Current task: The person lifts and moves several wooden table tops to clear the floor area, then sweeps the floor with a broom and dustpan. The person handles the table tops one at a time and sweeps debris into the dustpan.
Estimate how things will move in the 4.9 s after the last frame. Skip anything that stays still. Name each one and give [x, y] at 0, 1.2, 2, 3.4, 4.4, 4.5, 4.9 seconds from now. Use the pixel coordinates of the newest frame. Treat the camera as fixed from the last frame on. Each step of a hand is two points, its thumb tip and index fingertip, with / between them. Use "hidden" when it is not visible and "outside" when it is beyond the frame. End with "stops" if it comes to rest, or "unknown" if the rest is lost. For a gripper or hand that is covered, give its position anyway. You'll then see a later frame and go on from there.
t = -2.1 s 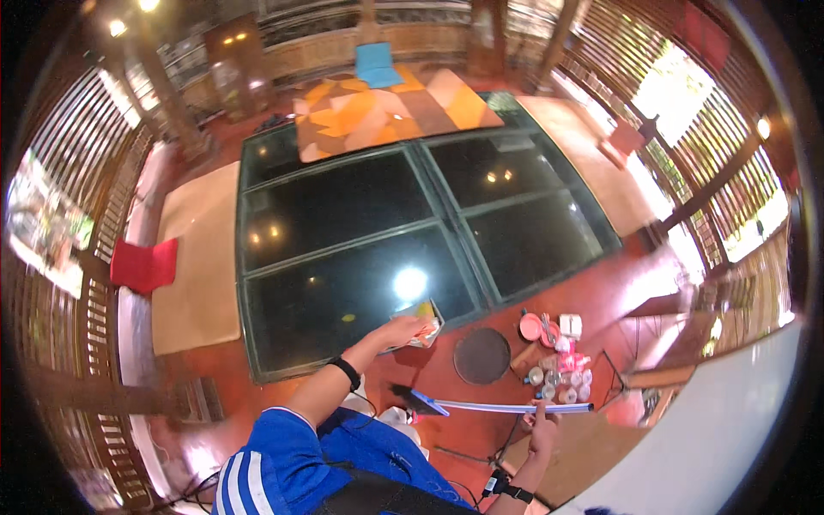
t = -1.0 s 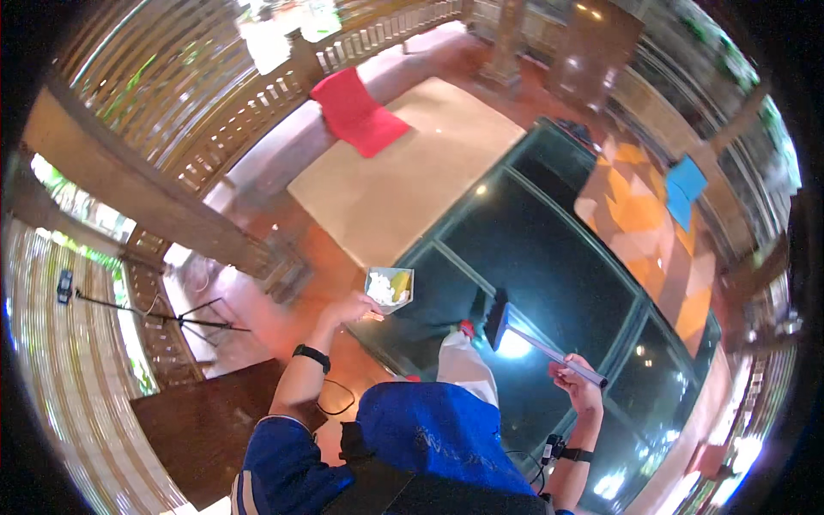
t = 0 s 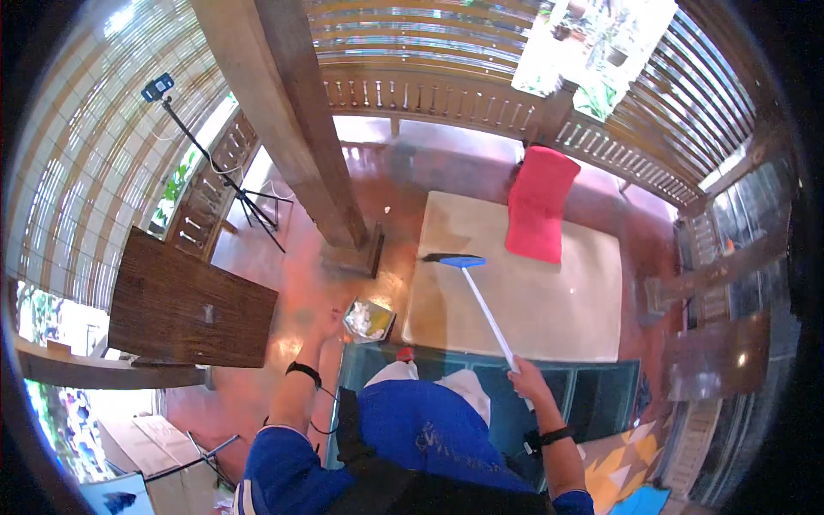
blue broom with white handle: [485, 309] [467, 232] [449, 283] [424, 321] [486, 339] [494, 362] [506, 440]
metal dustpan with orange handle: [367, 323] [379, 281] [369, 310] [362, 317] [402, 313] [410, 318] [441, 330]
yellow leaf: [379, 321] [390, 280] [374, 309] [364, 316] [409, 318] [417, 322] [446, 337]
pile of crumpled white paper: [359, 318] [372, 276] [359, 304] hidden [398, 305] [406, 309] [439, 322]
small white paper scrap: [388, 210] hidden [394, 295] hidden hidden hidden hidden
left hand: [340, 319]/[340, 308] [342, 318]/[346, 324] [356, 307]/[347, 302] [353, 313]/[348, 306] [344, 304]/[346, 305] [350, 302]/[352, 303] [381, 291]/[383, 293]
right hand: [509, 375]/[514, 363] [521, 263]/[510, 256] [503, 328]/[493, 311] [499, 364]/[487, 345] [495, 389]/[500, 378] [501, 414]/[505, 405] [482, 494]/[490, 486]

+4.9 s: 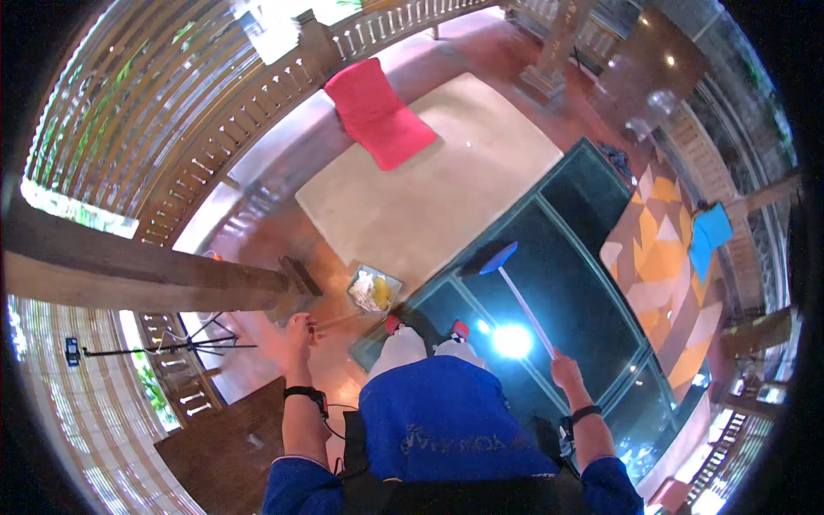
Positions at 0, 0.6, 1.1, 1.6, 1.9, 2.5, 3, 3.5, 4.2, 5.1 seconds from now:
blue broom with white handle: [524, 306] [436, 287] [475, 306] [403, 212] [359, 185] [468, 248] [408, 225] [432, 266] [430, 185] [443, 177]
metal dustpan with orange handle: [372, 292] [362, 267] [342, 245] [324, 207] [306, 195] [328, 174] [347, 152] [335, 159] [365, 156] [341, 181]
yellow leaf: [381, 292] [373, 265] [353, 244] [334, 204] [315, 192] [339, 174] [358, 153] [344, 164] [377, 159] [352, 179]
pile of crumpled white paper: [364, 288] [357, 264] [337, 239] [319, 204] [301, 192] [324, 169] [345, 147] [335, 154] [363, 151] [337, 177]
left hand: [304, 315]/[307, 314] [260, 295]/[263, 293] [266, 261]/[266, 255] [240, 247]/[243, 246] [224, 237]/[226, 236] [259, 182]/[260, 179] [271, 145]/[274, 141] [284, 143]/[289, 139] [267, 153]/[268, 151] [257, 207]/[257, 199]
right hand: [554, 363]/[553, 350] [474, 343]/[471, 330] [491, 376]/[497, 360] [443, 279]/[443, 265] [400, 218]/[396, 211] [481, 318]/[487, 304] [407, 300]/[415, 288] [409, 322]/[422, 313] [443, 254]/[447, 243] [492, 222]/[489, 215]

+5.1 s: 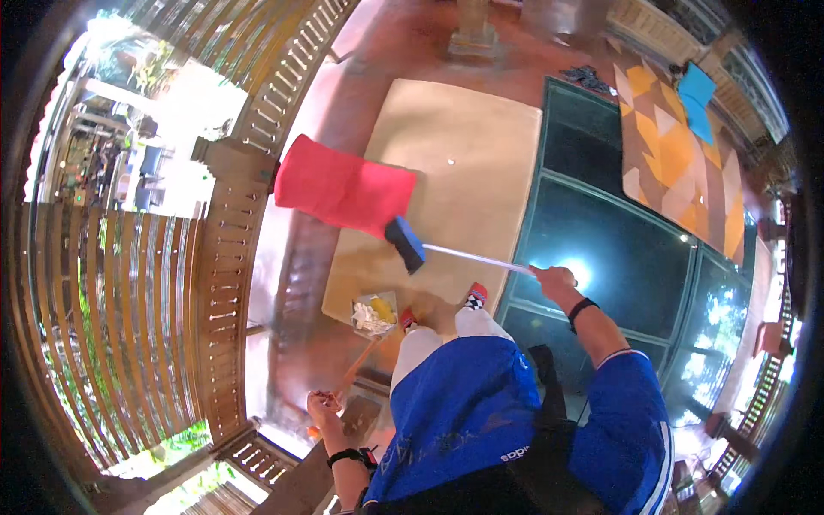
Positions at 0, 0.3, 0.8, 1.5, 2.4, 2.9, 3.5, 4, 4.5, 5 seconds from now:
blue broom with white handle: [471, 257] [545, 259] [519, 221] [444, 151] [486, 146] [523, 189] [566, 193] [499, 94] [424, 69] [481, 96]
metal dustpan with orange handle: [375, 318] [397, 267] [401, 202] [363, 160] [392, 101] [417, 112] [464, 89] [423, 78] [359, 75] [382, 69]
yellow leaf: [382, 309] [403, 259] [410, 196] [380, 174] [405, 121] [425, 134] [466, 112] [430, 97] [368, 99] [395, 101]
pile of crumpled white paper: [367, 317] [389, 265] [395, 199] [358, 156] [388, 96] [414, 106] [461, 85] [420, 75] [354, 73] [378, 67]
left hand: [324, 400]/[318, 392] [321, 350]/[315, 341] [304, 284]/[300, 279] [282, 199]/[283, 193] [319, 107]/[320, 105] [345, 104]/[347, 100] [385, 73]/[386, 69] [340, 77]/[338, 76] [302, 98]/[304, 100] [325, 77]/[325, 76]
right hand: [545, 282]/[536, 272] [596, 303]/[592, 292] [569, 292]/[569, 278] [481, 195]/[479, 183] [496, 223]/[500, 211] [534, 260]/[537, 245] [569, 279]/[574, 266] [522, 153]/[523, 145] [469, 91]/[463, 89] [516, 140]/[516, 133]

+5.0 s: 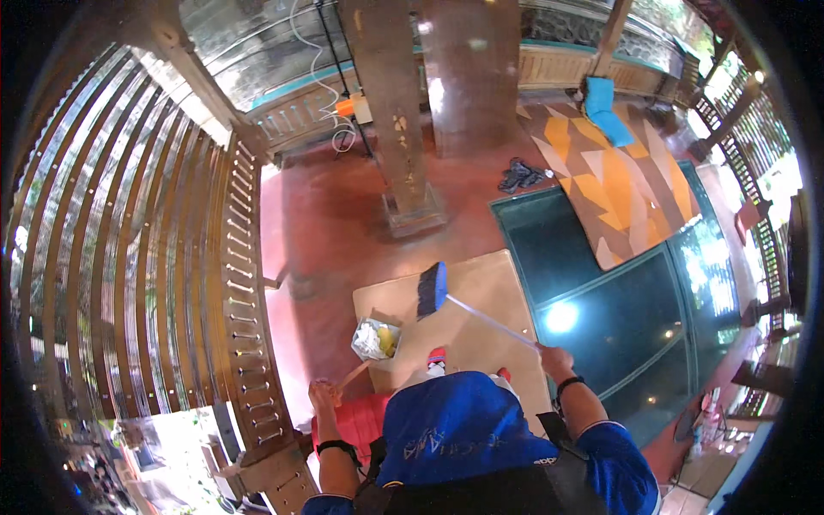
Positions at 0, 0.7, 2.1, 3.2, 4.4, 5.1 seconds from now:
blue broom with white handle: [487, 318] [549, 342] [556, 308] [505, 290] [497, 321] [493, 304]
metal dustpan with orange handle: [375, 341] [409, 305] [426, 300] [409, 314] [399, 312] [405, 309]
yellow leaf: [385, 340] [415, 311] [435, 294] [435, 294] [435, 294] [423, 297]
pile of crumpled white paper: [368, 340] [403, 300] [421, 297] [403, 313] [392, 311] [397, 310]
left hand: [323, 381]/[321, 380] [363, 309]/[366, 308] [374, 310]/[376, 306] [376, 309]/[377, 313] [376, 299]/[378, 306] [386, 290]/[388, 293]
right hand: [546, 356]/[539, 344] [562, 404]/[564, 394] [594, 371]/[594, 361] [564, 339]/[560, 327] [535, 375]/[536, 362] [534, 365]/[535, 351]

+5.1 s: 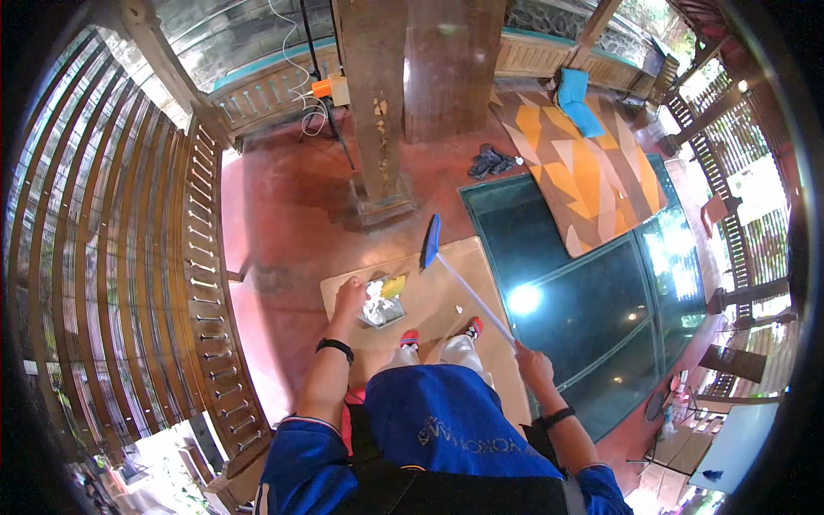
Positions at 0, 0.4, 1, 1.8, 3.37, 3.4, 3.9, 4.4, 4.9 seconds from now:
blue broom with white handle: [474, 296] [453, 314] [500, 315] [496, 323] stops
metal dustpan with orange handle: [382, 304] [386, 303] [407, 294] stops
pile of crumpled white paper: [375, 305] [378, 303] [401, 289] stops
left hand: [363, 284]/[364, 287] [366, 284]/[367, 288] [316, 304]/[316, 298] [317, 329]/[312, 322] [328, 321]/[325, 315] [328, 321]/[325, 314] [326, 319]/[325, 313] [320, 319]/[318, 313] [339, 300]/[341, 298]
right hand: [518, 357]/[518, 343] [503, 364]/[502, 351] [531, 379]/[533, 367] [532, 381]/[533, 370] [526, 385]/[528, 376] stops

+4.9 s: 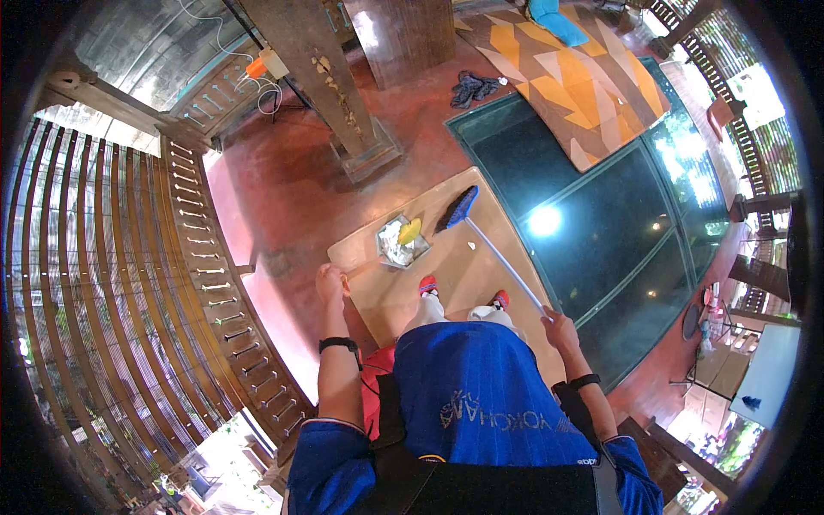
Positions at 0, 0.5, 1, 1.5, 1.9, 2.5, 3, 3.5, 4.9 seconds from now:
blue broom with white handle: [501, 259] [500, 261] [499, 256] [510, 266] [546, 302] [589, 310] [592, 323] [622, 336] [575, 333]
metal dustpan with orange handle: [402, 243] [402, 241] [403, 239] [411, 242] [420, 246] [451, 237] [490, 229] [549, 229] [607, 210]
yellow leaf: [409, 232] [410, 229] [412, 228] [420, 228] [430, 233] [462, 226] [501, 217] [561, 223] [614, 219]
pile of crumpled white paper: [394, 242] [394, 239] [396, 239] [406, 241] [416, 246] [447, 237] [487, 229] [546, 227] [608, 204]
small white paper scrap: [471, 245] [471, 245] [471, 245] [471, 245] [492, 265] [523, 296] [559, 307] [595, 318] hidden
left hand: [336, 267]/[338, 265] [345, 241]/[349, 243] [345, 243]/[349, 250] [350, 259]/[353, 261] [338, 261]/[340, 256] [354, 251]/[358, 244] [399, 246]/[398, 239] [476, 192]/[479, 187] [608, 170]/[605, 175]
right hand: [545, 319]/[546, 307] [540, 323]/[543, 310] [536, 319]/[539, 308] [543, 332]/[547, 321] [576, 366]/[578, 356] [604, 385]/[608, 374] [625, 374]/[623, 364] [621, 398]/[623, 392] [544, 364]/[548, 369]

